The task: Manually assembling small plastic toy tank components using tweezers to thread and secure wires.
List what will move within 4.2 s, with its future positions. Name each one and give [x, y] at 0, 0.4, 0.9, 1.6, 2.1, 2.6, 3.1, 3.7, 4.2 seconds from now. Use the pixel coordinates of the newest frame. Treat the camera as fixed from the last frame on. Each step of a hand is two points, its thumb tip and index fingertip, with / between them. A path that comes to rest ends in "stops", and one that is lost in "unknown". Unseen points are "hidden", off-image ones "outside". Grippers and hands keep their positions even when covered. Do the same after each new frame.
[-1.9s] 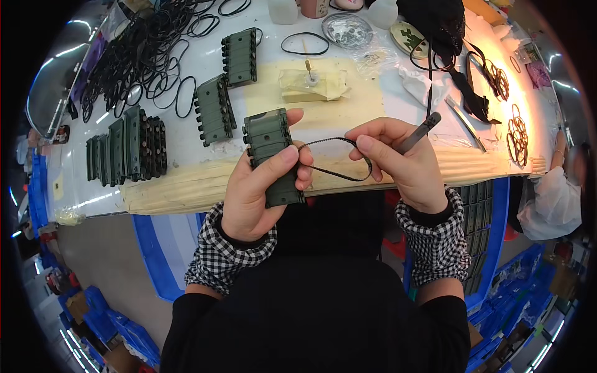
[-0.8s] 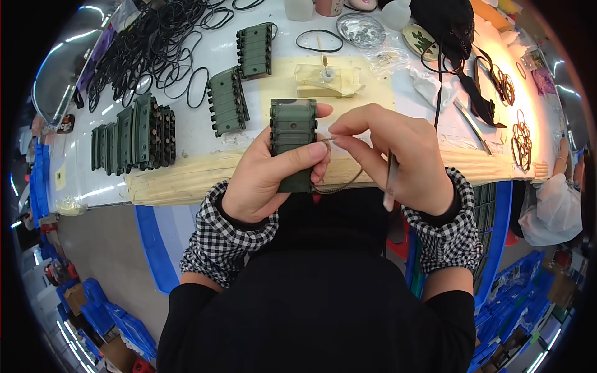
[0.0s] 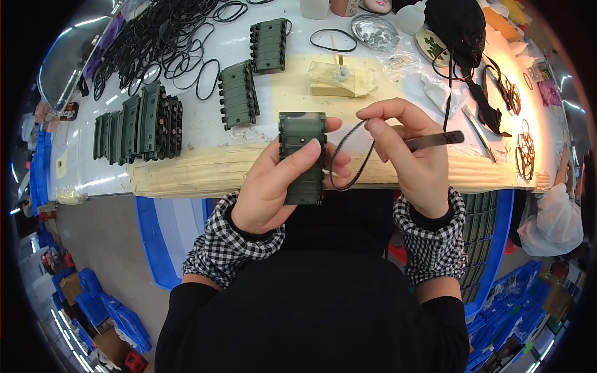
green toy tank chassis: [302, 157] [321, 163] [321, 163] [318, 162] [316, 159] [313, 156] [308, 152] [320, 154] [330, 159]
black rubber track loop: [352, 156] [344, 161] [340, 161] [340, 157] [331, 147] [322, 145] [315, 147] [341, 148] [349, 150]
metal tweezers: [424, 143] [408, 154] [405, 142] [397, 132] [384, 137] [379, 156] [378, 171] [400, 168] [394, 182]
left hand: [317, 143]/[333, 123] [327, 153]/[339, 140] [323, 146]/[337, 138] [314, 142]/[329, 135] [308, 139]/[323, 130] [308, 135]/[322, 124] [292, 131]/[313, 121] [322, 152]/[328, 123] [323, 156]/[338, 125]
right hand: [374, 126]/[365, 122] [359, 136]/[357, 129] [353, 134]/[356, 136] [347, 136]/[352, 140] [340, 138]/[343, 140] [338, 138]/[332, 123] [338, 147]/[334, 134] [353, 147]/[351, 160] [359, 154]/[355, 167]

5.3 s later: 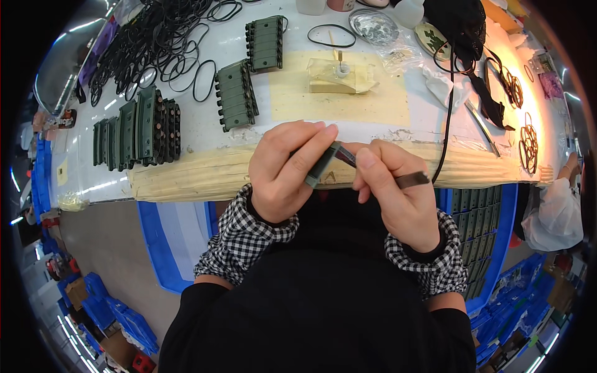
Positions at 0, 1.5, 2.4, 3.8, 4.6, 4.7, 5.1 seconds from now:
green toy tank chassis: [321, 164] [312, 161] [315, 163] [308, 163] [306, 173] [311, 170] [308, 166]
black rubber track loop: [346, 157] [317, 155] [321, 160] [321, 164] [311, 182] [312, 178] [314, 172]
metal tweezers: [403, 182] [372, 212] [372, 217] [323, 235] [357, 230] [361, 233] [358, 237]
left hand: [321, 156]/[330, 127] [303, 145]/[324, 122] [307, 149]/[328, 128] [302, 154]/[329, 158] [276, 151]/[310, 154] [280, 146]/[317, 148] [288, 142]/[319, 138]
right hand: [362, 157]/[345, 167] [347, 165]/[335, 140] [346, 172]/[339, 149] [312, 184]/[329, 184] [330, 182]/[336, 165] [332, 176]/[336, 160] [337, 178]/[335, 154]

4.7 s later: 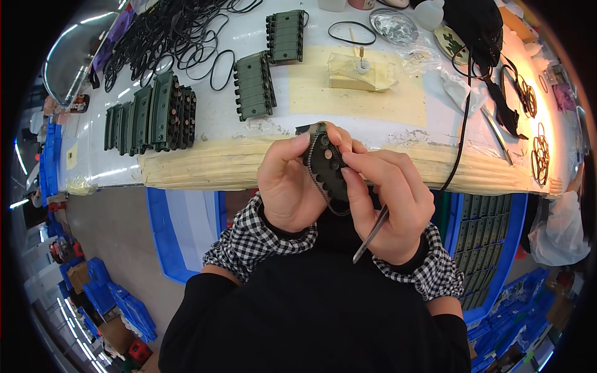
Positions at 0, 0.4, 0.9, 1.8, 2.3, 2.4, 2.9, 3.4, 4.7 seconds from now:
green toy tank chassis: [327, 162] [324, 159] [320, 160] [321, 148] [317, 153] [317, 152] [303, 150] [311, 148] [316, 149]
black rubber track loop: [328, 171] [330, 166] [324, 164] [344, 148] [334, 157] [334, 157] [315, 152] [322, 145] [326, 149]
metal tweezers: [374, 229] [371, 233] [364, 235] [376, 208] [339, 230] [339, 230] [377, 237] [382, 216] [381, 237]
left hand: [297, 137]/[334, 140] [306, 133]/[336, 131] [299, 132]/[331, 132] [333, 150]/[342, 134] [317, 149]/[339, 142] [317, 149]/[338, 143] [279, 117]/[300, 118] [291, 112]/[311, 110] [291, 108]/[314, 106]
right hand: [348, 170]/[353, 154] [353, 173]/[353, 148] [347, 176]/[343, 150] [341, 167]/[353, 173] [328, 180]/[343, 186] [325, 179]/[342, 186] [341, 199]/[342, 182] [348, 194]/[354, 181] [349, 197]/[353, 190]

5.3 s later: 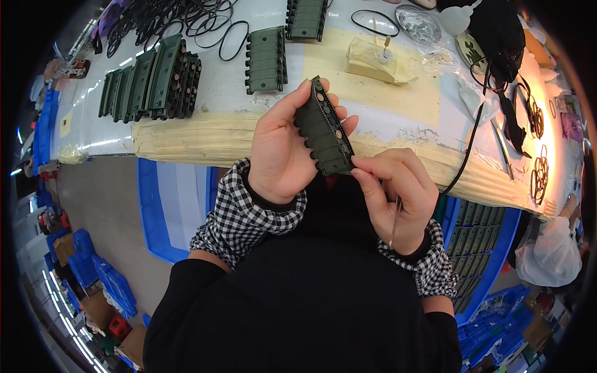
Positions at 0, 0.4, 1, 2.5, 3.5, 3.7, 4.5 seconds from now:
green toy tank chassis: [324, 129] [319, 132] [314, 132] [314, 132] [336, 138] [341, 143] [345, 154]
black rubber track loop: [334, 123] [333, 130] [323, 130] [339, 132] [338, 138] [342, 143] [346, 154]
metal tweezers: [396, 216] [390, 194] [383, 235] [411, 182] [419, 67] [472, 118] [448, 121]
thin glue applicator needle: [386, 45] [386, 45] [386, 45] [386, 45] [390, 47] [385, 75] [369, 97]
left hand: [298, 86]/[323, 85] [296, 91]/[325, 90] [284, 89]/[311, 85] [338, 146]/[340, 124] [307, 101]/[334, 107] [311, 103]/[339, 111] [317, 112]/[351, 115]
right hand: [353, 177]/[363, 163] [344, 181]/[354, 171] [348, 184]/[357, 161] [351, 146]/[359, 143] [402, 44]/[407, 33] [425, 55]/[412, 56] [400, 73]/[387, 81]

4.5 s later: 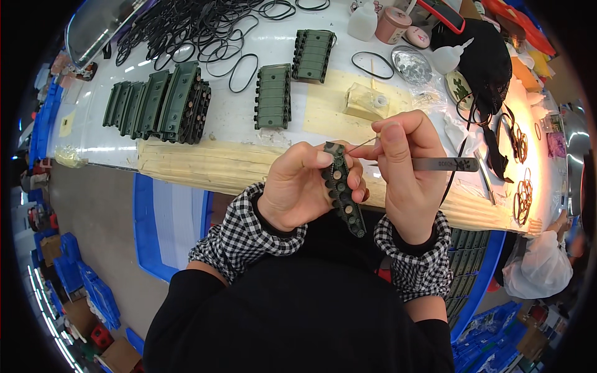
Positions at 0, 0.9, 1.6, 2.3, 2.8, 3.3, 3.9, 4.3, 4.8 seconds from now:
green toy tank chassis: [341, 190] [342, 178] [349, 186] [336, 173] [337, 177] [339, 181] [320, 158] [327, 167] [326, 167]
black rubber track loop: [342, 190] [343, 178] [350, 186] [338, 176] [340, 180] [342, 185] [343, 163] [350, 170] [349, 170]
metal tweezers: [429, 164] [416, 131] [431, 161] [416, 131] [403, 199] [411, 198] [434, 199] [400, 175] [391, 177]
thin glue applicator needle: [365, 144] [392, 96] [373, 137] [392, 98] stops
left hand: [319, 153]/[348, 156] [316, 141]/[339, 150] [326, 148]/[358, 156] [311, 147]/[334, 150] [318, 154]/[338, 156] [320, 163]/[340, 161] [335, 176]/[339, 156] [337, 182]/[342, 160] [335, 183]/[340, 163]
right hand: [392, 125]/[381, 129] [404, 91]/[410, 93] [400, 119]/[387, 125] [408, 94]/[407, 91] [368, 200]/[380, 169] [372, 195]/[379, 175] [419, 203]/[410, 175] [367, 178]/[374, 154] [353, 178]/[364, 155]

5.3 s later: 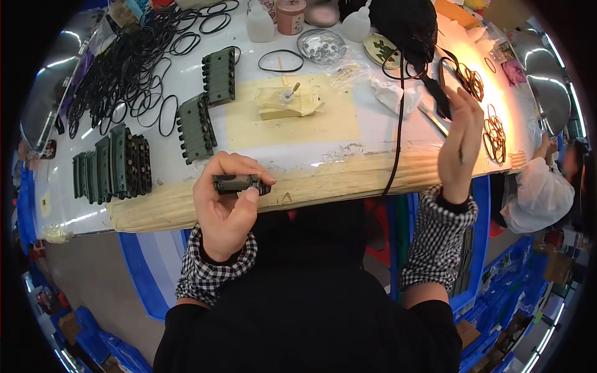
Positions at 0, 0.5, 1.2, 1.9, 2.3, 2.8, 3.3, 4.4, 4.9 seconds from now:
green toy tank chassis: [239, 185] [245, 189] [274, 192] [260, 203] [259, 210] [262, 211] [256, 218] [265, 218] [246, 215]
black rubber track loop: [259, 186] [264, 191] [278, 196] [260, 205] [259, 212] [270, 221] [259, 232] [260, 225] [243, 224]
metal tweezers: [461, 152] [464, 135] [466, 110] [380, 140] [383, 139] [384, 140] [395, 174] [366, 164] [361, 147]
black rubber track loop: hidden hidden [426, 107] [313, 167] [313, 177] [315, 179] [310, 199] [302, 184] [291, 175]
left hand: [254, 190]/[250, 174] [258, 193]/[254, 178] [251, 188]/[277, 175] [215, 182]/[286, 147] [213, 194]/[282, 169] [247, 223]/[294, 180] [237, 240]/[287, 199] [218, 197]/[274, 185] [195, 199]/[249, 169]
right hand: [463, 109]/[451, 92] [479, 87]/[484, 92] [432, 90]/[431, 88] [328, 145]/[322, 144] [329, 142]/[316, 144] [332, 143]/[316, 145] [332, 188]/[326, 172] [311, 156]/[311, 149] [311, 150]/[312, 155]

